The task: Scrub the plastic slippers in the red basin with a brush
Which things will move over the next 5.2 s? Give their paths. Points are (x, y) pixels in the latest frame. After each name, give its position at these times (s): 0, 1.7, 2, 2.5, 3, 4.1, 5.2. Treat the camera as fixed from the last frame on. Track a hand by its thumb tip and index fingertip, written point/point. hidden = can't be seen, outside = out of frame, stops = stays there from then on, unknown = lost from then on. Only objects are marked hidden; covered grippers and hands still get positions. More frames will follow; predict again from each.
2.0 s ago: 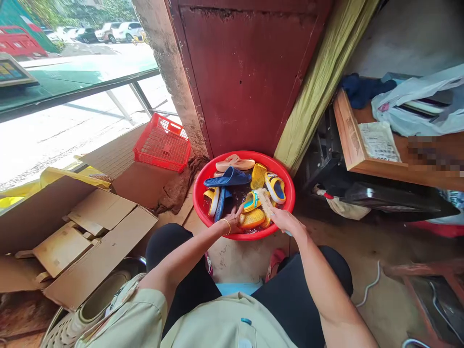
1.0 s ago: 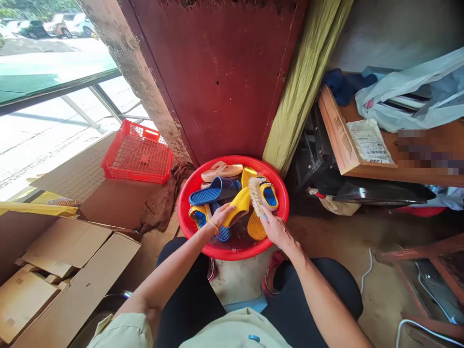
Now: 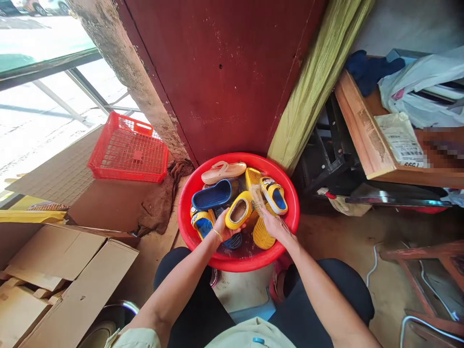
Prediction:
scrub brush: (260, 202) (258, 201) (252, 221) (249, 213) (252, 235) (271, 224) (255, 189)
plain yellow clog: (239, 210) (240, 201) (239, 202) (242, 201) (240, 203) (246, 196) (239, 204)
left hand: (231, 208)/(246, 214) (235, 206)/(240, 206) (231, 204)/(239, 207) (242, 210)/(243, 206) (239, 209)/(239, 204) (244, 217)/(232, 195) (231, 202)/(246, 206)
right hand: (265, 218)/(261, 206) (263, 220)/(262, 208) (268, 242)/(258, 229) (248, 214)/(245, 207) (260, 247)/(251, 237) (282, 241)/(274, 230) (263, 214)/(260, 203)

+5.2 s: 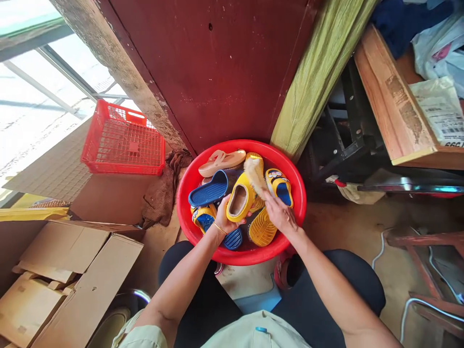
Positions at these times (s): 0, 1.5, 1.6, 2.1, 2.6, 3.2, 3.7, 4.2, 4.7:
scrub brush: (257, 181) (269, 184) (262, 187) (248, 212) (244, 224) (268, 201) (282, 185) (276, 191) (269, 197)
plain yellow clog: (241, 197) (237, 183) (230, 182) (227, 184) (230, 182) (235, 182) (257, 179) (266, 180) (266, 180)
yellow slipper with teal insole: (256, 203) (256, 203) (256, 203) (256, 203) (256, 203) (256, 203) (256, 203) (256, 203) (268, 214)
left hand: (232, 195)/(248, 199) (237, 200)/(227, 183) (229, 194)/(225, 182) (223, 190)/(227, 185) (229, 196)/(225, 182) (235, 198)/(225, 185) (247, 179)/(254, 183) (255, 215)/(253, 193) (249, 217)/(245, 203)
right hand: (267, 207)/(263, 195) (275, 207)/(273, 192) (271, 211)/(267, 197) (264, 231)/(254, 218) (256, 235)/(246, 224) (283, 222)/(275, 209) (294, 208)/(287, 192) (290, 214)/(281, 199) (281, 213)/(273, 203)

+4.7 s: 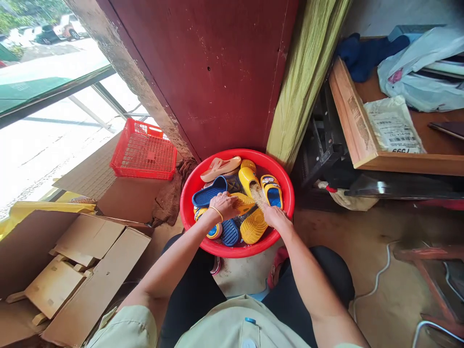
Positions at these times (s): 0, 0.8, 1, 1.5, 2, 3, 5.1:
scrub brush: (259, 197) (239, 189) (247, 190) (241, 213) (245, 210) (270, 196) (243, 216)
yellow slipper with teal insole: (241, 203) (228, 206) (224, 205) (231, 201) (224, 183) (241, 179) (241, 179)
yellow slipper with teal insole: (254, 226) (254, 226) (254, 226) (254, 226) (254, 226) (257, 213) hidden
left hand: (239, 213)/(237, 202) (222, 211)/(230, 210) (216, 208)/(231, 208) (227, 210)/(233, 204) (220, 189)/(228, 188) (255, 226)/(252, 209) unknown
right hand: (269, 212)/(263, 204) (254, 211)/(249, 200) (255, 211)/(250, 199) (241, 219)/(238, 208) (260, 229)/(251, 218) (276, 211)/(273, 200) (248, 224)/(240, 213)

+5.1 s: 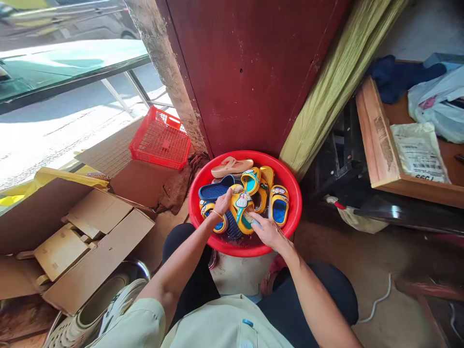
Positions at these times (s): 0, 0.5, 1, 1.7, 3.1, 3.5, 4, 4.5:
scrub brush: (250, 217) (241, 221) (248, 222) (281, 195) (294, 185) (273, 187) (251, 202) (260, 215)
yellow slipper with teal insole: hidden (231, 187) (233, 186) hidden (249, 188) stops
yellow slipper with blue insole: (278, 206) (278, 206) (278, 206) (278, 206) (279, 212) (252, 209) (233, 217) (235, 218)
right hand: (254, 226)/(247, 213) (253, 237)/(244, 225) (263, 237)/(253, 227) (287, 216)/(282, 204) (297, 203)/(297, 192) (277, 210)/(275, 197) (262, 222)/(257, 210) (267, 228)/(261, 219)

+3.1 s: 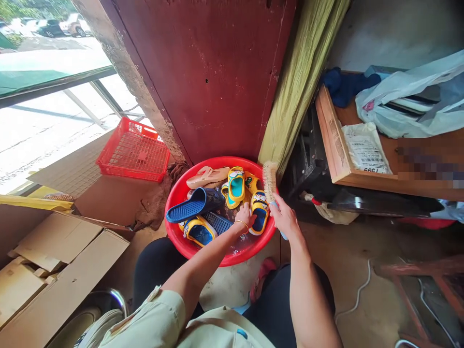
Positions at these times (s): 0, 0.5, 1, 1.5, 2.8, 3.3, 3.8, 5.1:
scrub brush: (270, 187) (250, 190) (230, 208) (240, 220) (233, 232) (238, 228) (228, 200) (237, 204)
yellow slipper with blue insole: (259, 215) (226, 215) (209, 226) (214, 226) (225, 211) (227, 216) (212, 218) (224, 219)
left hand: (257, 217)/(252, 208) (222, 212)/(222, 201) (207, 226)/(206, 214) (218, 218)/(211, 206) (229, 215)/(225, 212) (225, 214)/(224, 212) (215, 219)/(220, 218) (218, 231)/(221, 221)
right hand: (274, 204)/(274, 193) (255, 213)/(253, 200) (242, 227)/(238, 215) (248, 232)/(243, 224) (241, 244)/(238, 246) (246, 241)/(241, 238) (239, 223)/(234, 210) (245, 226)/(241, 213)

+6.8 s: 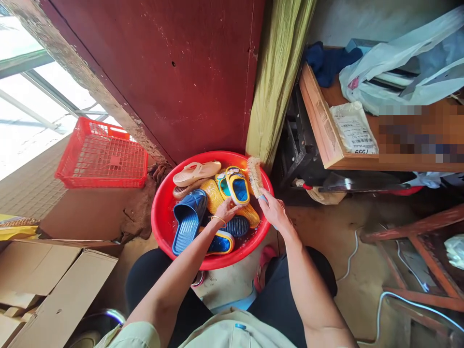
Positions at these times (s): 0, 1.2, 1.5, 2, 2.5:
scrub brush: (256, 179) (243, 192) (239, 192) (242, 202) (227, 213)
yellow slipper with blue insole: (237, 187) (223, 197) stops
navy blue slide slipper: (236, 226) (215, 196) (215, 212) (220, 207) (216, 208)
left hand: (243, 207)/(240, 201) (208, 216)/(212, 207) (212, 242)/(203, 220) (220, 228)/(217, 221) (211, 236)/(207, 216)
right hand: (261, 200)/(260, 188) (250, 211)/(247, 200) (245, 212)/(242, 200) (249, 217)/(244, 208) (235, 235)/(230, 220)

